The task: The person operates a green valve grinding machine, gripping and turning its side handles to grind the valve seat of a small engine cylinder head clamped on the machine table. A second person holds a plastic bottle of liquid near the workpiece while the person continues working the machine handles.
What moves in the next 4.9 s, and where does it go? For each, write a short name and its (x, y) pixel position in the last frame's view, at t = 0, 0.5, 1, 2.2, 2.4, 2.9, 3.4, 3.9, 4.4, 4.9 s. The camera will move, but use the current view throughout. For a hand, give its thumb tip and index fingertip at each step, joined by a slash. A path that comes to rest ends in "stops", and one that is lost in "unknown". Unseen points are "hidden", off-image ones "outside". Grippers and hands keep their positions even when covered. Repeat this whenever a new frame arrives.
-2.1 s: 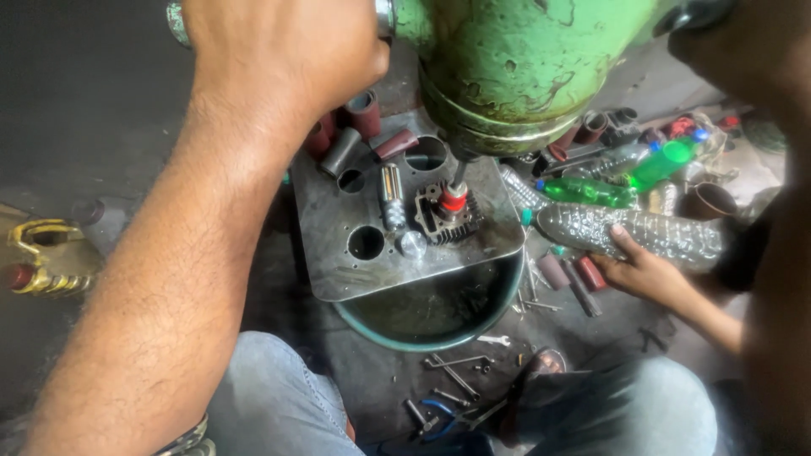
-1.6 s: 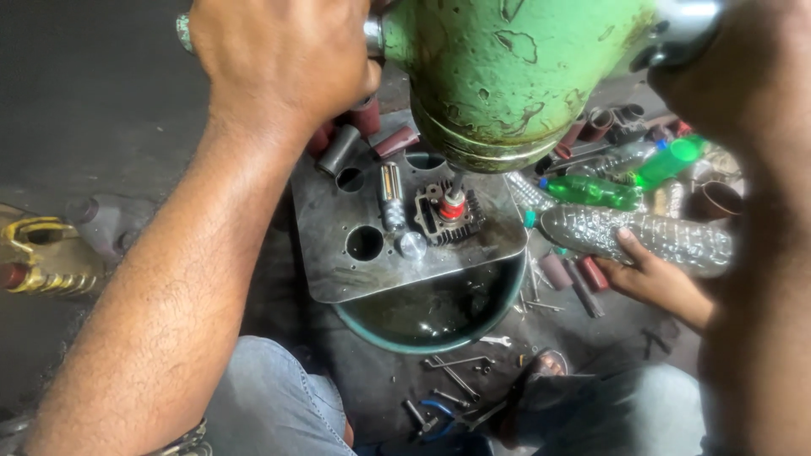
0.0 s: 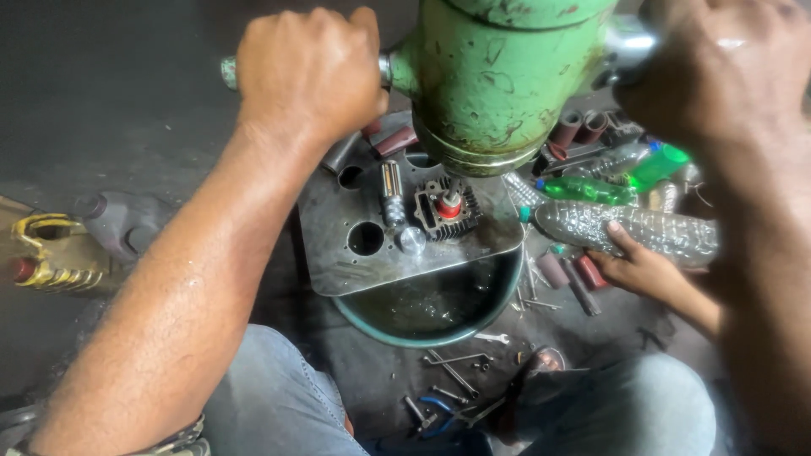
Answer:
green two-handled grinding machine: (501, 70) (514, 60) (503, 60) (513, 86) (522, 91) (512, 83) (519, 64) (512, 59) (495, 88) (499, 112)
red honing tool with metal shank: (449, 205) (450, 200) (448, 201) (452, 206) (457, 206) (452, 208) (451, 202) (450, 217) (452, 229) (453, 232)
left hand: (356, 72)/(339, 52) (365, 53)/(348, 39) (349, 49)/(335, 31) (402, 117)/(362, 85) (394, 112)/(370, 99) (371, 88)/(359, 80) (369, 79)/(360, 47) (368, 81)/(341, 50) (352, 94)/(346, 88) (366, 120)/(360, 116)
right hand: (652, 57)/(660, 13) (646, 47)/(668, 35) (646, 45)/(658, 27) (660, 78)/(662, 46) (649, 78)/(663, 51) (636, 84)/(640, 14) (643, 53)/(663, 37) (671, 37)/(690, 26) (668, 74)/(655, 71) (630, 100)/(633, 86)

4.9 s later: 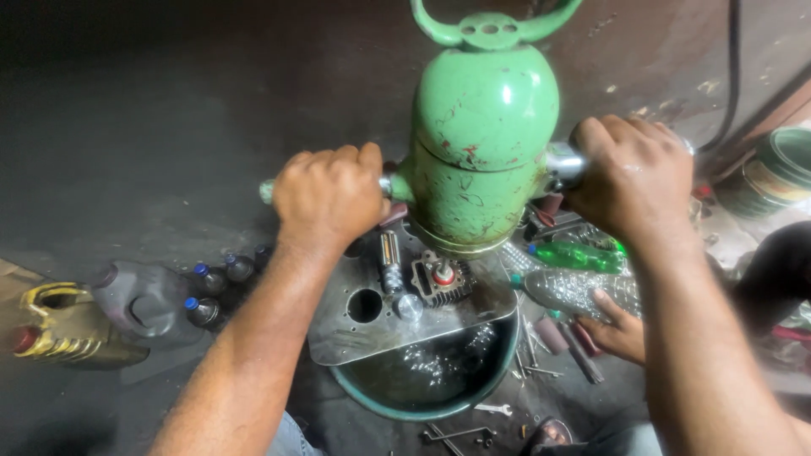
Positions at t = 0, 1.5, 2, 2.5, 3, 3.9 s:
green two-handled grinding machine: (478, 171) (462, 121) (450, 142) (461, 154) (458, 131) (457, 129)
red honing tool with metal shank: (444, 275) (426, 241) (427, 253) (428, 250) stops
left hand: (364, 179)/(359, 177) (337, 124)/(331, 90) (344, 159)/(324, 146) (364, 163)/(345, 169) (357, 157)/(341, 151) (333, 124)/(327, 93)
right hand: (588, 159)/(588, 149) (583, 123)/(592, 75) (596, 134)/(584, 131) (571, 130)/(574, 126) (552, 120)/(556, 89) (577, 130)/(579, 83)

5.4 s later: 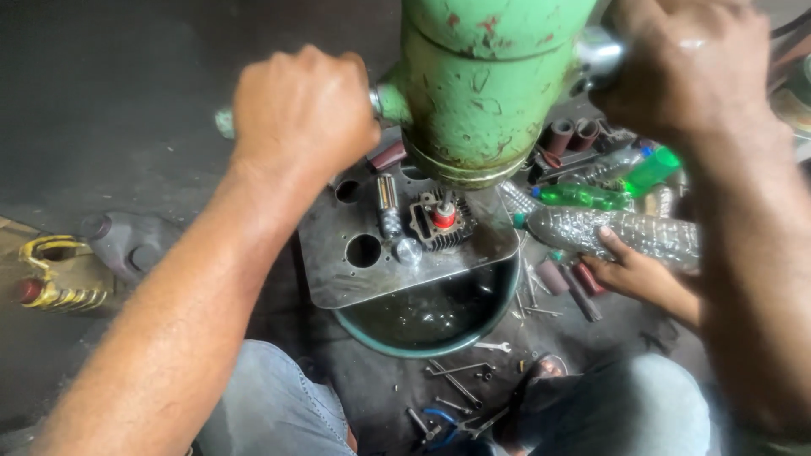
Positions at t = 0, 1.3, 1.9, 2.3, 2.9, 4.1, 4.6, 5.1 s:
green two-handled grinding machine: (484, 79) (498, 88) (494, 108) (490, 77) (507, 66) (481, 112) (489, 83) (509, 73)
left hand: (341, 109)/(329, 110) (333, 97)/(339, 97) (363, 124)/(362, 125) (346, 90)/(335, 80) (360, 88)/(342, 55) (360, 107)/(343, 126) (351, 99)/(337, 88) (353, 79)/(350, 62)
right hand: (615, 64)/(622, 30) (642, 79)/(646, 46) (618, 72)/(622, 71) (616, 64)/(632, 14) (647, 46)/(655, 32) (612, 73)/(605, 72) (618, 63)/(625, 38) (633, 63)/(644, 44)

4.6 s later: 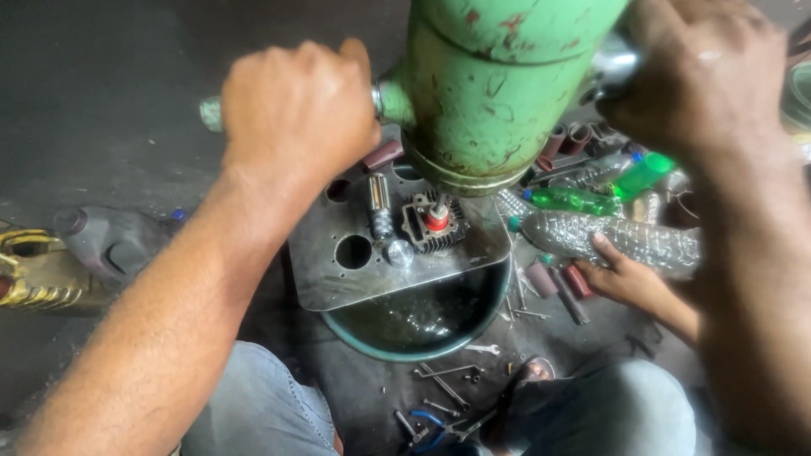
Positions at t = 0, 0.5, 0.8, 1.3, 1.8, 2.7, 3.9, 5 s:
green two-handled grinding machine: (494, 84) (514, 74) (503, 78) (476, 96) (488, 116) (486, 68) (497, 97) (496, 70)
red honing tool with metal shank: (436, 218) (437, 210) (439, 213) (433, 221) (433, 215) (436, 197) (449, 201) (444, 194)
left hand: (347, 98)/(332, 85) (349, 76)/(346, 58) (339, 71)/(334, 41) (317, 95)/(319, 91) (352, 127)/(355, 137) (346, 66)/(341, 64) (372, 113)/(372, 117) (358, 57)/(347, 67)
right hand: (630, 66)/(639, 40) (641, 66)/(653, 47) (615, 67)/(633, 32) (659, 90)/(644, 93) (600, 85)/(606, 69) (621, 58)/(629, 39) (596, 76)/(608, 44) (628, 61)/(628, 45)

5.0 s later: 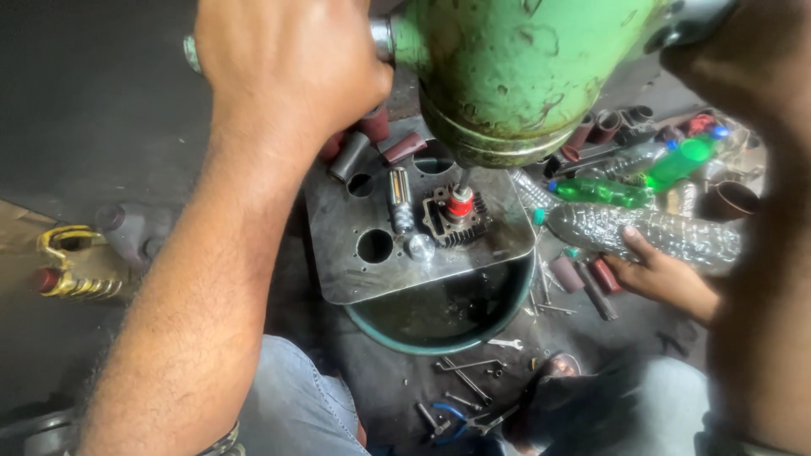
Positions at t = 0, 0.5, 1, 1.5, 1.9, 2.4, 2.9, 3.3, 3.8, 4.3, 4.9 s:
green two-handled grinding machine: (520, 61) (525, 73) (516, 91) (516, 62) (523, 54) (517, 70) (518, 82) (526, 72) (539, 64) (530, 64) (511, 71)
left hand: (365, 50)/(353, 62) (374, 81)/(361, 65) (370, 111)/(369, 113) (366, 89)/(343, 64) (354, 43)/(350, 35) (355, 70)/(349, 22) (377, 107)/(371, 98) (368, 94)/(355, 78) (356, 62)/(366, 45) (367, 46)/(368, 36) (396, 42)/(398, 34)
right hand: (669, 47)/(669, 28) (649, 66)/(671, 54) (650, 53)/(659, 40) (640, 53)/(654, 15) (665, 49)/(671, 20) (651, 84)/(684, 12) (650, 61)/(662, 37) (647, 69)/(662, 34) (666, 44)/(665, 27) (766, 76)/(767, 67) (431, 226)/(433, 217)

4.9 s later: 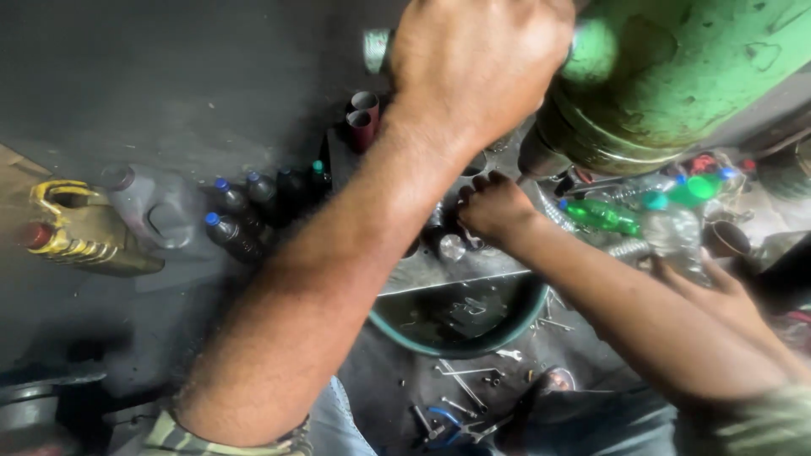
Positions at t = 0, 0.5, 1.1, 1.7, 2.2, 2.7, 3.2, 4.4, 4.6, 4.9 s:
green two-handled grinding machine: (653, 66) (674, 56) (633, 18) (639, 36) (615, 39) (611, 44) (599, 51) (591, 62) (597, 64) (590, 68)
left hand: (537, 26)/(542, 19) (524, 13)/(526, 16) outside/(533, 25) (464, 28)/(470, 13) (465, 15)/(471, 21) (454, 6)/outside (453, 13)/outside (442, 42)/(449, 47) (461, 63)/(451, 54) (483, 93)/(444, 59)
right hand: (472, 218)/(473, 211) (490, 220)/(495, 209) (451, 194)/(445, 181) (700, 126)/(780, 35) (703, 46)/(716, 7) (721, 42)/(727, 45) (717, 59)/(736, 59) (720, 60)/(744, 17) (717, 61)/(742, 17) (732, 55)/(733, 17)

